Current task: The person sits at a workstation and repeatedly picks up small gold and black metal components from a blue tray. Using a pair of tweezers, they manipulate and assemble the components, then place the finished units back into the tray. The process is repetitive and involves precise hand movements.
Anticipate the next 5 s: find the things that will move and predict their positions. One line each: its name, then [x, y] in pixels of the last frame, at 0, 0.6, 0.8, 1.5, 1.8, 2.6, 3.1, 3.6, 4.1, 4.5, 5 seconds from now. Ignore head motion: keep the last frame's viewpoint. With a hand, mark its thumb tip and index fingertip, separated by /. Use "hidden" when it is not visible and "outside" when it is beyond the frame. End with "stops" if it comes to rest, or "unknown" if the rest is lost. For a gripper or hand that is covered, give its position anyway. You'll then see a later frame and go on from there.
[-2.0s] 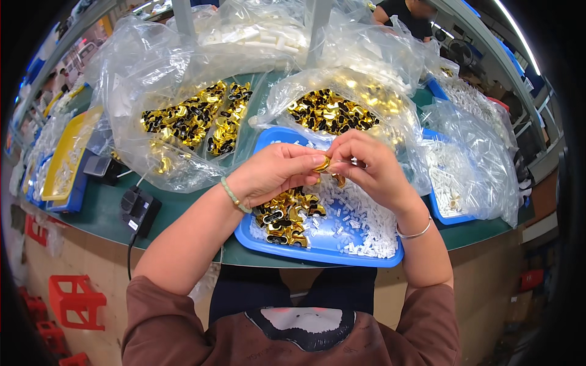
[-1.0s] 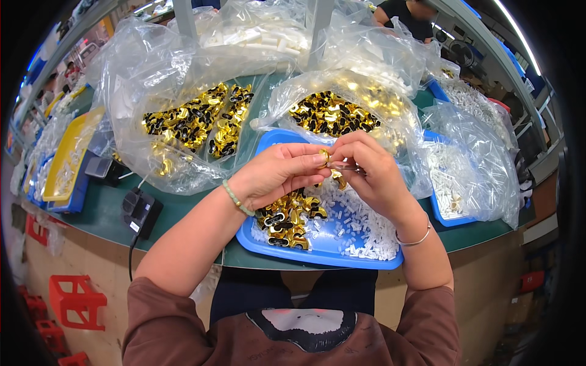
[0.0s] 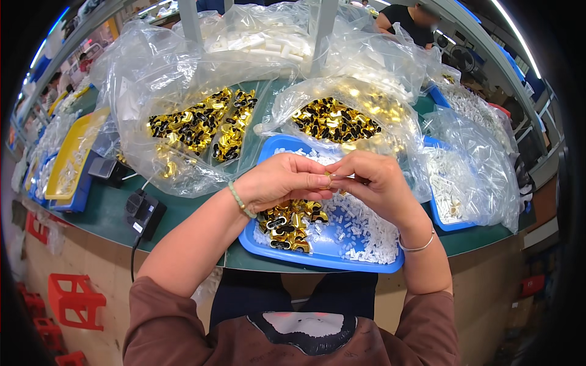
small gold and black metal component: [328, 176] [329, 170] [314, 150] [327, 164] [324, 163] [329, 157] [328, 159] [331, 155] [329, 155] stops
metal tweezers: [353, 178] [354, 172] [356, 185] [353, 157] [350, 167] [346, 161] [343, 161] [346, 153] [346, 158] [359, 154] [379, 147]
left hand: [326, 176]/[335, 175] [324, 168]/[333, 163] [311, 149]/[319, 142] [318, 162]/[327, 157] [316, 158]/[326, 155] [322, 162]/[330, 149] [325, 166]/[332, 150] [323, 161]/[330, 149] [324, 165]/[331, 148] [320, 164]/[330, 154] [322, 161]/[328, 154]
right hand: [338, 183]/[338, 174] [340, 177]/[343, 170] [347, 196]/[348, 188] [340, 166]/[342, 162] [337, 173]/[338, 168] [338, 162]/[342, 158] [337, 165]/[344, 161] [340, 162]/[344, 157] [336, 163]/[343, 158] [332, 163]/[338, 157] [360, 151]/[353, 135]

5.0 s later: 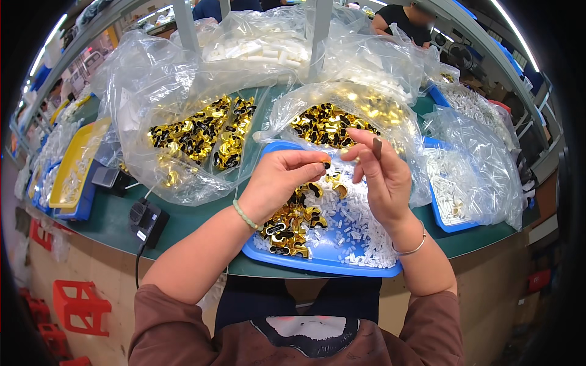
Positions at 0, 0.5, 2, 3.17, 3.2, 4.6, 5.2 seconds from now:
metal tweezers: [376, 152] [398, 168] [366, 166] [352, 158] [353, 162] [349, 170] [354, 161]
left hand: [320, 167]/[327, 160] [319, 166]/[327, 161] [313, 161]/[321, 150] [326, 173]/[331, 151] [322, 169]/[327, 148] [314, 160]/[323, 145] [321, 171]/[325, 155]
right hand: [357, 156]/[350, 140] [374, 159]/[368, 161] [348, 164]/[349, 155] [341, 176]/[345, 170] [341, 180]/[345, 172] [342, 178]/[344, 172] [340, 166]/[340, 163]

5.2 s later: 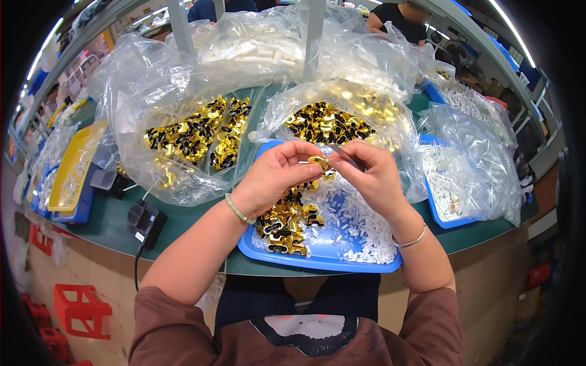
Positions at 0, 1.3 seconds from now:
small gold and black metal component: [319, 164] [307, 150]
metal tweezers: [348, 158] [346, 170]
left hand: [315, 169]/[320, 154] [310, 157]/[316, 143]
right hand: [334, 164]/[334, 161] [345, 172]/[343, 165]

